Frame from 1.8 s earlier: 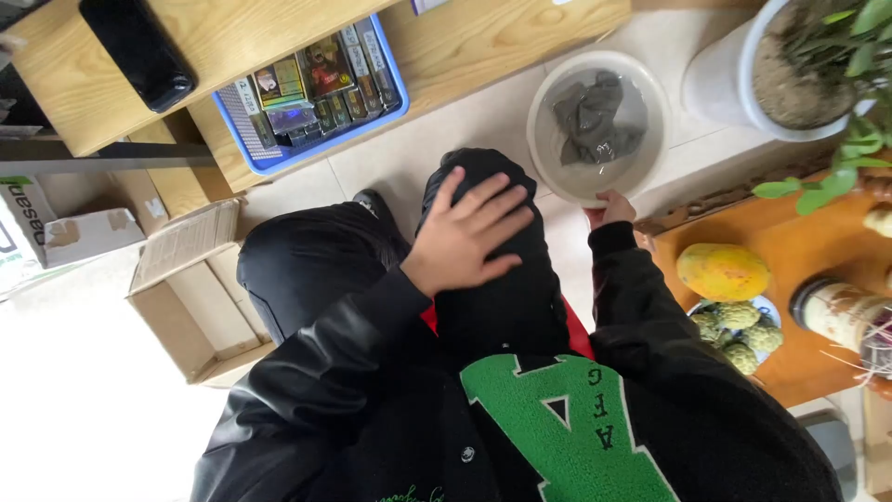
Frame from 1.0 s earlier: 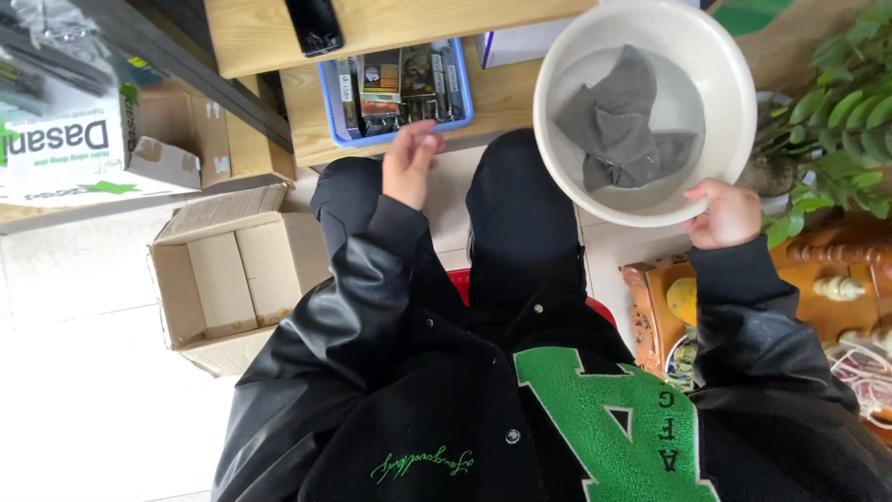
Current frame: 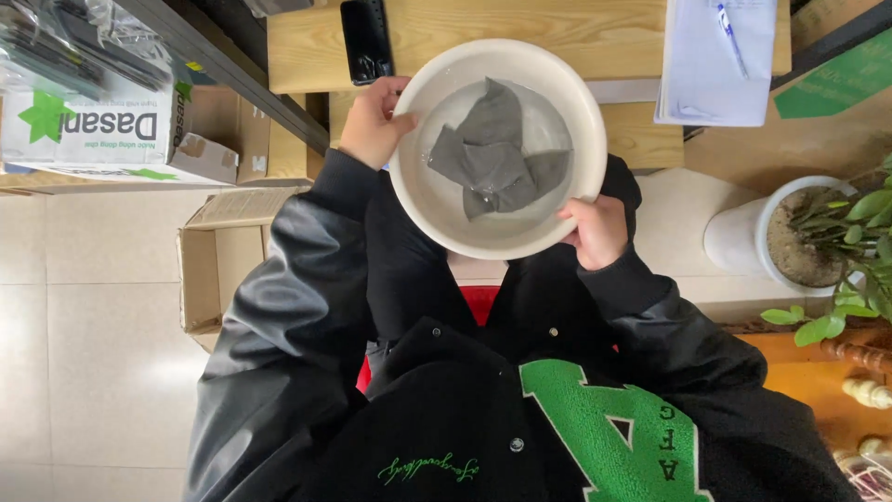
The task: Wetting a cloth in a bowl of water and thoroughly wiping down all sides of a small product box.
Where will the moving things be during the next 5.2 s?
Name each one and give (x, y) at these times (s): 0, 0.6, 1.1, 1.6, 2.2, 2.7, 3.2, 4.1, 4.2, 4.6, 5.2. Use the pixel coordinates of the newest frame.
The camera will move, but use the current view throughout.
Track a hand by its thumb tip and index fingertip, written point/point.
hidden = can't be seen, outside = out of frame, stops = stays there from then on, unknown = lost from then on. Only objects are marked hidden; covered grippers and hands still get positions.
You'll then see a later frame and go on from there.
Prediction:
white plastic basin: (498, 149) (483, 203) stops
gray cloth: (492, 153) (492, 153) (492, 153) (492, 153) (492, 153) (492, 153) (492, 153) (475, 200) (477, 198) (476, 214) (482, 196)
left hand: (410, 119)/(414, 88) (398, 171)/(411, 154) (405, 171)/(415, 155) (408, 163)/(415, 146) (365, 147)/(367, 136) (424, 392)/(417, 369) (586, 375)/(565, 345) (449, 187)/(461, 169) (446, 205)/(463, 176) (456, 215)/(471, 158) (444, 187)/(444, 193)
right hand: (562, 209)/(560, 207) (536, 258)/(530, 254) unknown

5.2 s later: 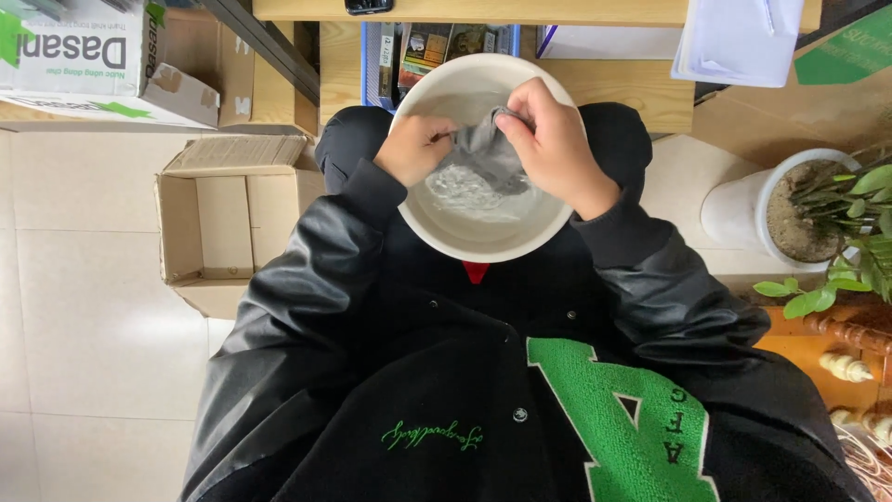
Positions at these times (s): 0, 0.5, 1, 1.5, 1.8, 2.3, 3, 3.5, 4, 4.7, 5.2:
gray cloth: (488, 151) (478, 166) (482, 158) (484, 173) (485, 153) (489, 151) (491, 149) (482, 163) (483, 154) (485, 164) (480, 148)
left hand: (446, 140)/(446, 147) (465, 152)/(462, 148) (479, 129)/(489, 141) (479, 133)/(485, 147) (473, 144)/(457, 141) (487, 119)/(465, 119) (486, 128)/(494, 136) (466, 117)/(468, 120) (458, 154)/(448, 135) (461, 126)/(462, 98) (465, 177)/(463, 145)
right hand: (498, 123)/(513, 120) (487, 163)/(496, 153) (500, 108)/(490, 129) (490, 126)/(483, 147) (501, 160)/(507, 138) (508, 101)/(509, 112) (499, 117)/(487, 131) (482, 133)/(474, 150) (500, 154)/(502, 149) (485, 114)/(516, 128) (486, 175)/(479, 168)

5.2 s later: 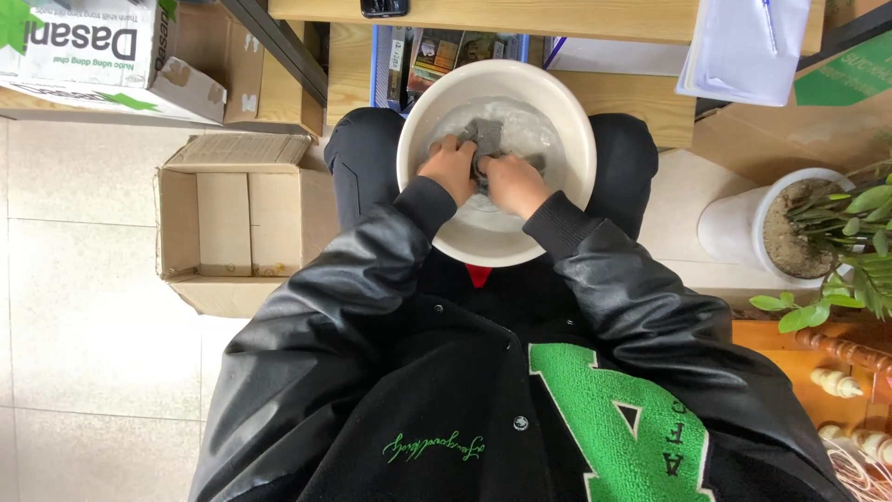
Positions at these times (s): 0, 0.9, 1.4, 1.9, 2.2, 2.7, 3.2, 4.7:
gray cloth: (485, 153) (502, 185) (524, 139) (526, 136) (504, 133) (510, 162) (531, 185) (528, 181)
left hand: (471, 181)/(470, 150) (487, 185)/(482, 132) (544, 180)/(528, 106) (483, 135)/(493, 115) (483, 131)/(514, 112) (486, 157)/(507, 118) (503, 146)/(520, 124) (492, 152)/(516, 132)
right hand: (492, 180)/(485, 173) (507, 144)/(527, 162) (516, 93)/(565, 123) (578, 141)/(585, 172) (512, 165)/(539, 103) (492, 172)/(499, 157) (492, 193)/(499, 189) (487, 181)/(516, 183)

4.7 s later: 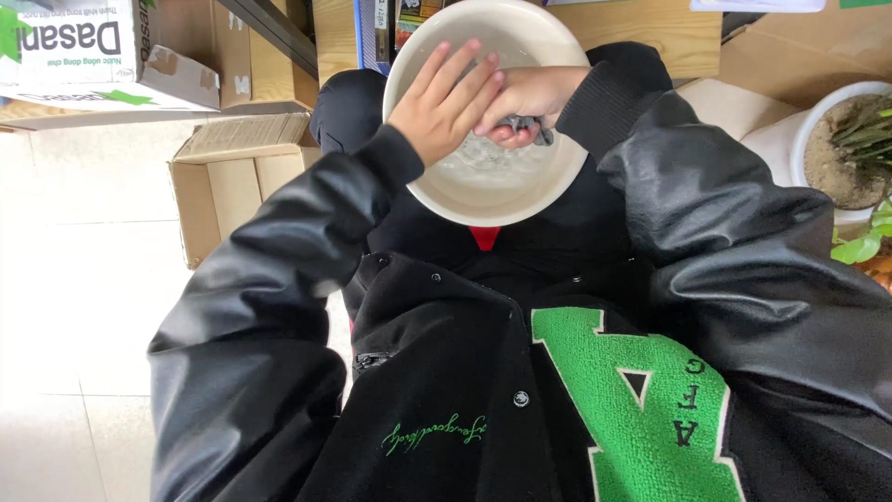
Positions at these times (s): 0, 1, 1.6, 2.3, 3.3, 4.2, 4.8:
gray cloth: (519, 127) (471, 105) (495, 93) (478, 104) (471, 91) (493, 134) (471, 77)
left hand: (478, 100)/(501, 73) (469, 139)/(459, 134) (469, 123)/(484, 71) (460, 102)/(459, 100) (446, 115)/(445, 91) (488, 132)/(503, 119) (477, 103)/(462, 99)
right hand: (474, 133)/(505, 131) (484, 96)/(486, 97) (483, 113)/(493, 113) (472, 106)/(491, 117) (492, 102)/(490, 85) (471, 177)/(490, 167) (491, 54)/(497, 74)

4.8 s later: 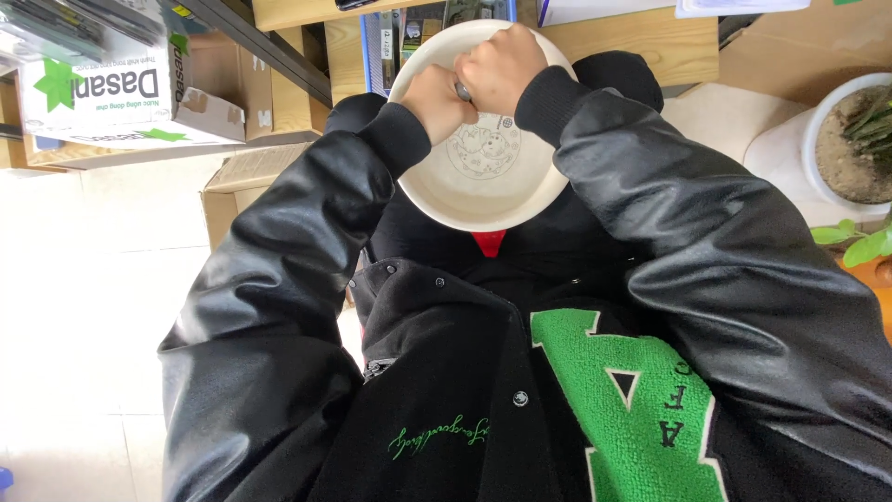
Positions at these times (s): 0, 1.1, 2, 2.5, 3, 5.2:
gray cloth: (463, 91) (473, 101) (465, 91) (459, 81) (448, 55) (504, 13)
left hand: (469, 115)/(454, 111) (474, 123)/(469, 58) (459, 100)/(458, 101) (483, 104)/(462, 104) (467, 79)/(443, 89) (471, 122)/outside
right hand: (482, 69)/(488, 86) (483, 115)/(486, 107) (481, 94)/(489, 105) (469, 44)/(477, 50) unknown

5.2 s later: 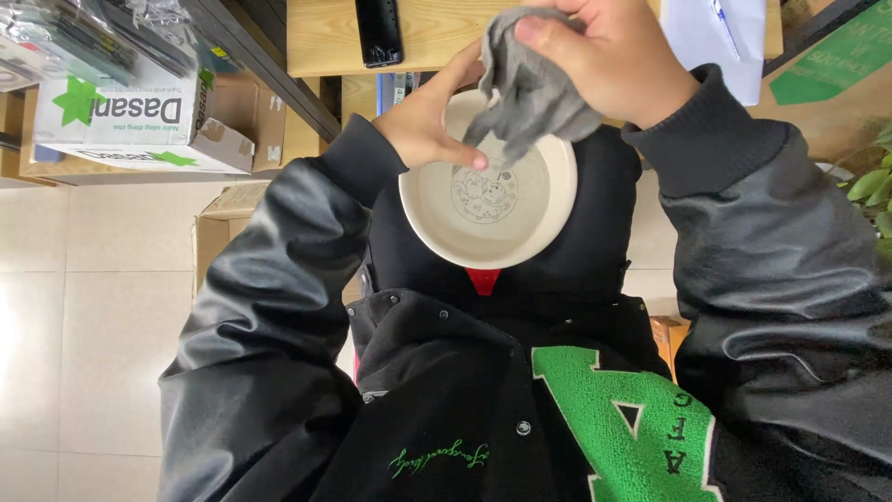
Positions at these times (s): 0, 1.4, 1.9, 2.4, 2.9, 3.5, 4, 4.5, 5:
gray cloth: (530, 84) (487, 104) (502, 116) (530, 117) (461, 155) (487, 106) (371, 110) (268, 202) (274, 174)
left hand: (490, 166)/(492, 34) (478, 116)/(488, 96) (454, 121)/(467, 55) (486, 170)/(507, 154) (498, 172)/(492, 180) (519, 150)/(508, 101) (351, 106)/(365, 75) (222, 208)/(218, 191) (212, 188)/(243, 187)
right hand: (526, 25)/(505, 10) (537, 186)/(539, 93) (443, 146)/(445, 105) (493, 150)/(482, 124) (444, 158)/(426, 143) (499, 142)/(464, 117) (505, 125)/(499, 117) (521, 127)/(534, 127) (551, 131)/(576, 121)

